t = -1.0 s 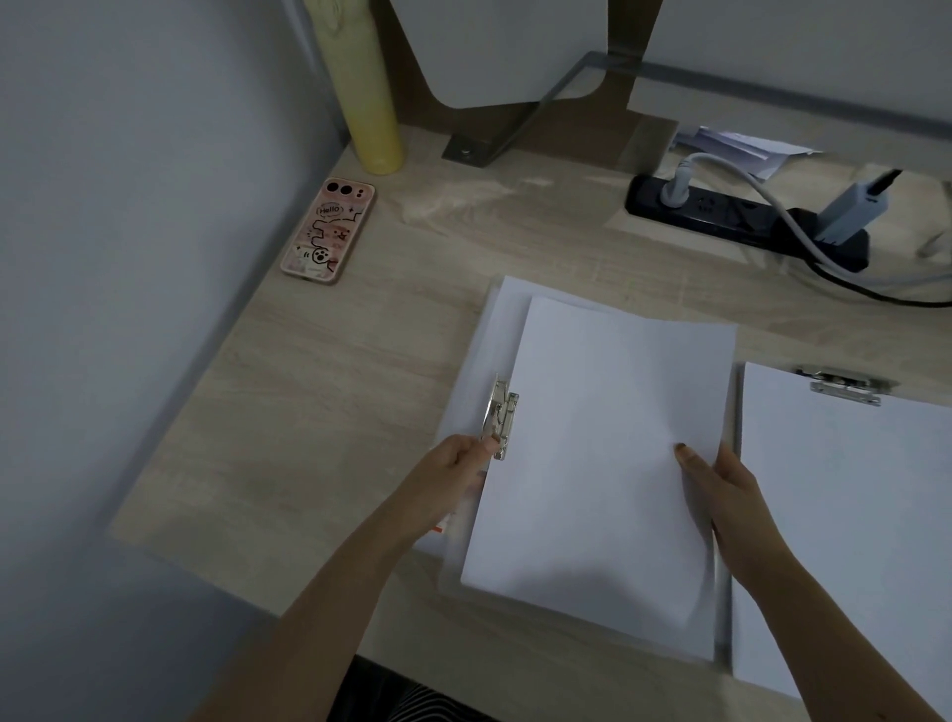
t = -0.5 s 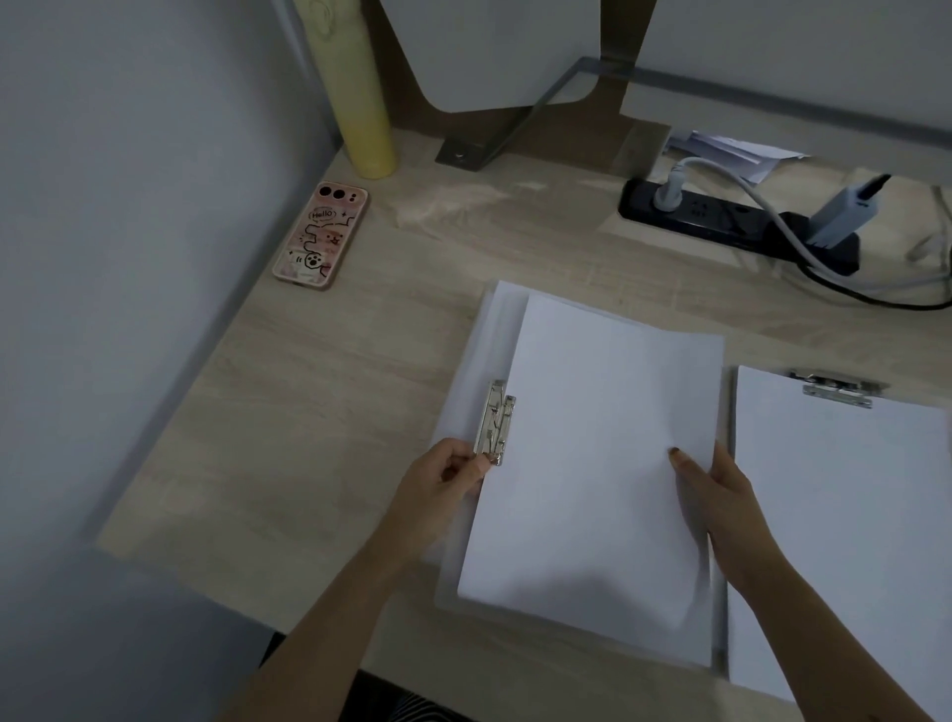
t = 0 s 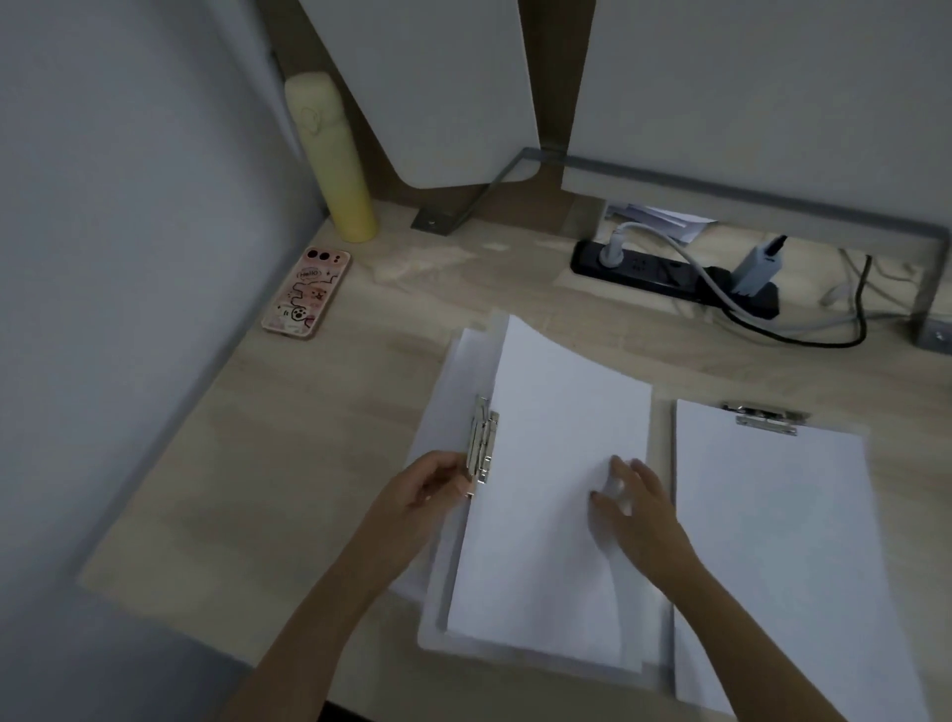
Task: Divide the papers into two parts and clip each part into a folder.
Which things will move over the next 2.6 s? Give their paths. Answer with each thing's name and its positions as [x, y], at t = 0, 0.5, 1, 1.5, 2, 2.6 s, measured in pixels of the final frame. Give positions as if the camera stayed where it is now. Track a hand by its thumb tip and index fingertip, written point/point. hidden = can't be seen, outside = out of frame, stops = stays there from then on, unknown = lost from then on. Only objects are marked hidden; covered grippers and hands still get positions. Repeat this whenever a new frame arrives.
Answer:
translucent clip folder with papers: [647, 521] [835, 559] [771, 570] [719, 511] [505, 488] [458, 369]
left hand: [472, 476]/[483, 468] [825, 554]/[826, 502] [704, 549]/[651, 527] [648, 476]/[634, 484] [430, 468]/[409, 439] [389, 346]/[372, 322]
right hand: [594, 491]/[608, 459] [944, 521]/[836, 506] [883, 629]/[875, 640] [810, 557]/[811, 580] [594, 524]/[605, 530] [525, 403]/[527, 395]

